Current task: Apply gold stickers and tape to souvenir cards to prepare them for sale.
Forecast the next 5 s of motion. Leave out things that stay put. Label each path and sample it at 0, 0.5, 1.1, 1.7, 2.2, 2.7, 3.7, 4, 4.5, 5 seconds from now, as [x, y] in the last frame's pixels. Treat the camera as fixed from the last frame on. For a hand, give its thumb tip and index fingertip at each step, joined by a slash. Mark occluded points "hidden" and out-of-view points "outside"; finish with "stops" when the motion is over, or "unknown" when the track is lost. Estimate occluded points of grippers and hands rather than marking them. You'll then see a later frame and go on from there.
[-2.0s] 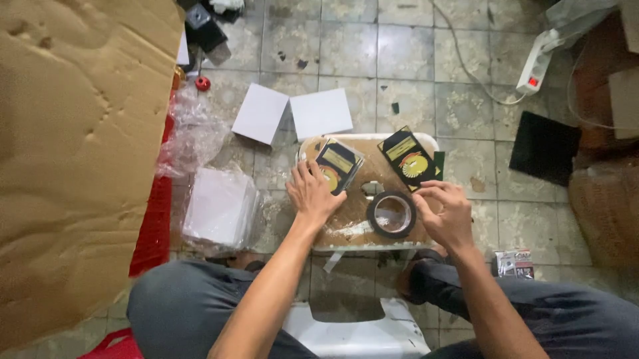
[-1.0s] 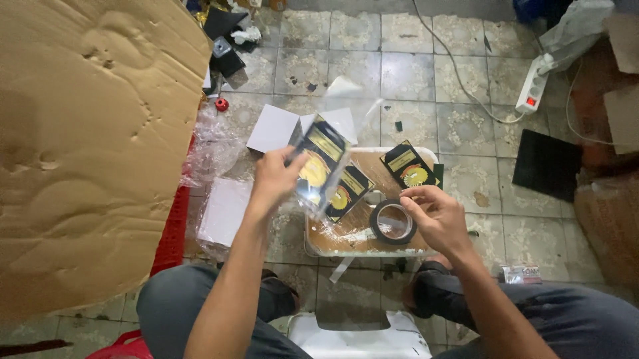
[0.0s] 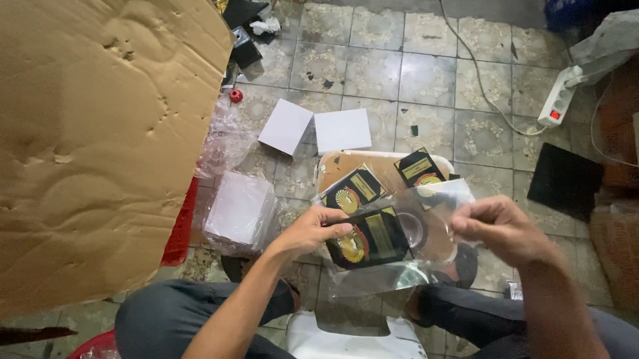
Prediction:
black and gold souvenir card: [367, 238] [372, 239] [378, 240] [355, 218] [355, 233] [370, 195] [417, 159] [412, 165] [427, 164] [420, 161]
black and gold souvenir card: [352, 191] [352, 191] [352, 191] [352, 191] [352, 191] [352, 191] [352, 191] [352, 191] [352, 191] [358, 172]
clear plastic sleeve: [399, 239] [401, 244] [384, 230] [361, 215] [369, 228] [390, 195] [254, 136] [270, 96] stops
clear plastic sleeve: [350, 193] [350, 193] [350, 193] [350, 193] [350, 193] [350, 193] [350, 193] [350, 193] [350, 193] [358, 174]
left hand: [353, 227]/[350, 238] [381, 227]/[382, 254] [376, 230]/[364, 255] [389, 234]/[371, 253] [406, 240]/[396, 249] [335, 165]/[318, 158] [220, 144]/[234, 158] [338, 180]/[323, 174] [358, 198]/[338, 166] [355, 200]/[342, 167]
right hand: [456, 227]/[455, 241] [392, 236]/[410, 247] [413, 219]/[421, 222] [393, 241]/[388, 235] [384, 238]/[377, 225] [399, 213]/[394, 178] [439, 174]/[453, 135] [433, 176]/[445, 140] [448, 174]/[458, 150] [441, 170]/[451, 148]

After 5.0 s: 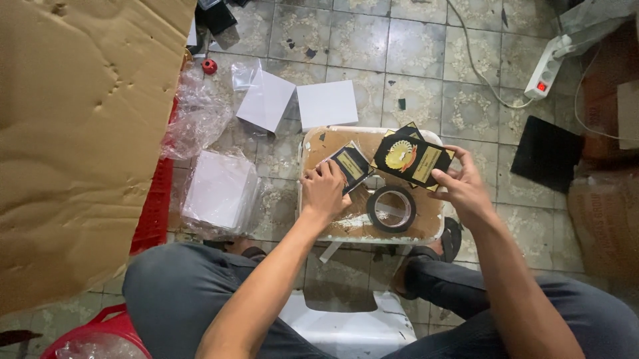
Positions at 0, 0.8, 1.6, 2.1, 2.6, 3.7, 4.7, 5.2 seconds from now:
black and gold souvenir card: [412, 161] [405, 161] [405, 172] [402, 183] [402, 183] [402, 183] hidden hidden
black and gold souvenir card: [345, 169] [341, 167] [329, 171] [338, 224] hidden [334, 229] [384, 163] [373, 168]
clear plastic sleeve: [345, 172] [334, 170] [335, 191] [366, 242] [392, 264] [347, 243] [331, 190] [268, 165]
left hand: [342, 198]/[328, 164] [341, 196]/[325, 167] [321, 175]/[311, 181] [328, 221]/[326, 222] [392, 240]/[378, 255] [406, 257]/[394, 261] [335, 187]/[345, 203] [334, 179]/[339, 199]
right hand: [434, 171]/[445, 146] [427, 172]/[436, 151] [416, 172]/[434, 164] [445, 219]/[430, 217] [371, 257]/[385, 256] [380, 230]/[372, 214] [418, 178]/[412, 178] [408, 180]/[402, 183]

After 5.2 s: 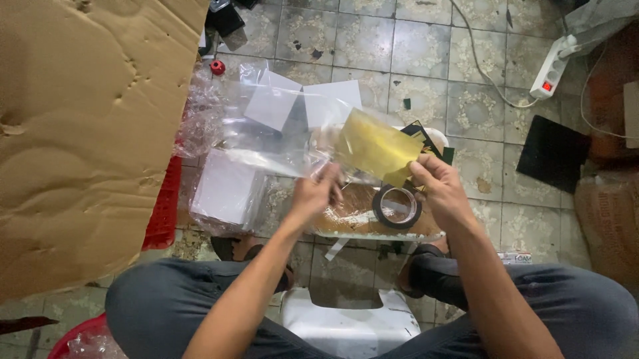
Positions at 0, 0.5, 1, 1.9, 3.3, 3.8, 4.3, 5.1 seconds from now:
black and gold souvenir card: [377, 148] [407, 157] [395, 157] [394, 169] stops
black and gold souvenir card: [333, 169] [333, 169] [333, 169] [352, 171] hidden hidden [334, 231] [361, 207]
clear plastic sleeve: [280, 135] [259, 92] [268, 82] stops
clear plastic sleeve: [329, 177] [329, 177] [329, 177] [356, 178] [390, 293] [372, 246] [350, 215] [383, 208]
left hand: [340, 162]/[345, 182] [273, 118]/[267, 130] [334, 193]/[323, 160] [332, 194]/[343, 188] [394, 268]/[364, 213] [352, 203]/[344, 221] [353, 206]/[345, 228] [406, 236]/[402, 246]
right hand: [412, 163]/[406, 166] [436, 169]/[430, 169] [423, 173]/[427, 168] [431, 170]/[434, 153] [380, 209]/[387, 219] [374, 206]/[386, 225] [404, 206]/[403, 197] [379, 206]/[375, 174]

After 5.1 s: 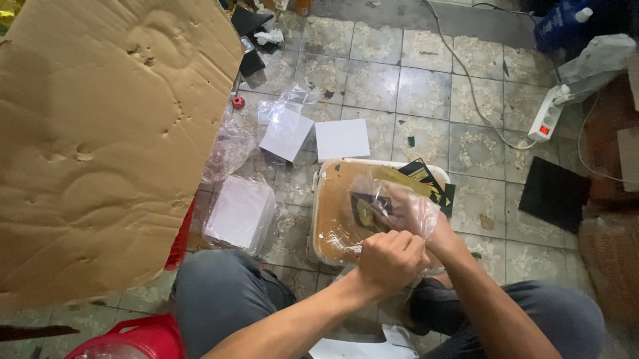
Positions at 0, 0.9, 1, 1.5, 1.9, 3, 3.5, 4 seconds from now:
black and gold souvenir card: [373, 212] [377, 195] [384, 200] [436, 178] [363, 197] [364, 205] [367, 208] [361, 218]
clear plastic sleeve: [394, 211] [392, 194] [381, 196] [283, 132] [257, 113] stops
left hand: [414, 243]/[410, 254] [334, 170]/[339, 191] [323, 169]/[328, 190] [246, 177]/[256, 177] [341, 199]/[341, 205] [375, 221]/[367, 199] [375, 227]/[367, 196] [368, 212]/[349, 176]
right hand: [388, 221]/[385, 190] [400, 196]/[400, 196] [408, 198]/[406, 199] [458, 189]/[460, 178] [382, 208]/[382, 196] [366, 253]/[361, 212] [377, 252]/[366, 217] [403, 202]/[423, 174]

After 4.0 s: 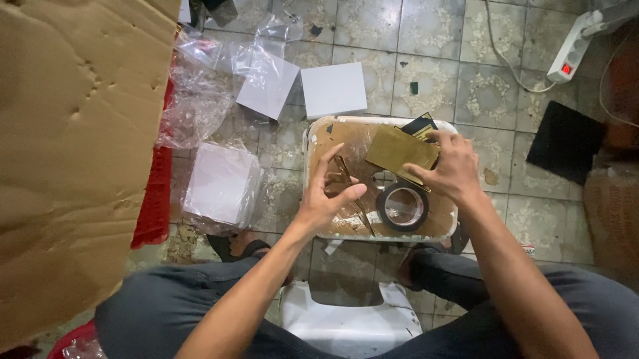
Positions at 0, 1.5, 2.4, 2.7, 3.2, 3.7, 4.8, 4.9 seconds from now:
black and gold souvenir card: [401, 154] [362, 139] [351, 139] stops
black and gold souvenir card: [354, 194] [299, 197] [363, 217] [364, 211] [364, 212] [361, 214] [368, 135] [363, 137]
left hand: [363, 189]/[340, 143] [297, 175]/[319, 146] [388, 211]/[376, 169] [383, 204]/[372, 169] [376, 196]/[373, 172] [379, 200]/[375, 175] [279, 150]/[303, 134] [282, 152]/[305, 136]
right hand: [403, 168]/[426, 134] [375, 158]/[367, 139] [362, 230]/[363, 163] [361, 224]/[363, 169] [364, 224]/[372, 178] [371, 223]/[376, 187] [372, 152]/[359, 148] [367, 159]/[353, 152]

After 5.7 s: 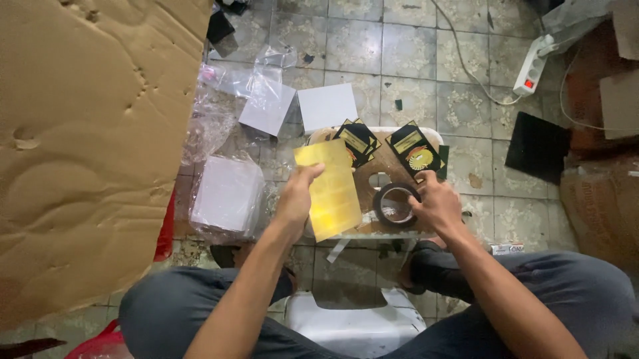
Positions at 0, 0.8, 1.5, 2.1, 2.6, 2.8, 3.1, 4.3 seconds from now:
gold sticker sheet: [329, 189] [367, 217] [361, 203] [341, 196] [356, 204] [354, 223] stops
roll of dark foam tape: [396, 204] [415, 191] [398, 170] [411, 159] [418, 231] [398, 239] stops
left hand: [324, 166]/[320, 171] [355, 198]/[376, 182] [344, 187]/[367, 164] [329, 186]/[323, 182] [360, 200]/[359, 188] [363, 212]/[369, 205] [362, 213]/[367, 209] [362, 216]/[369, 212]
right hand: [408, 199]/[417, 178] [435, 195]/[440, 165] [478, 170]/[476, 160] [425, 176]/[441, 149] [407, 211]/[402, 200] [389, 211]/[380, 205] stops

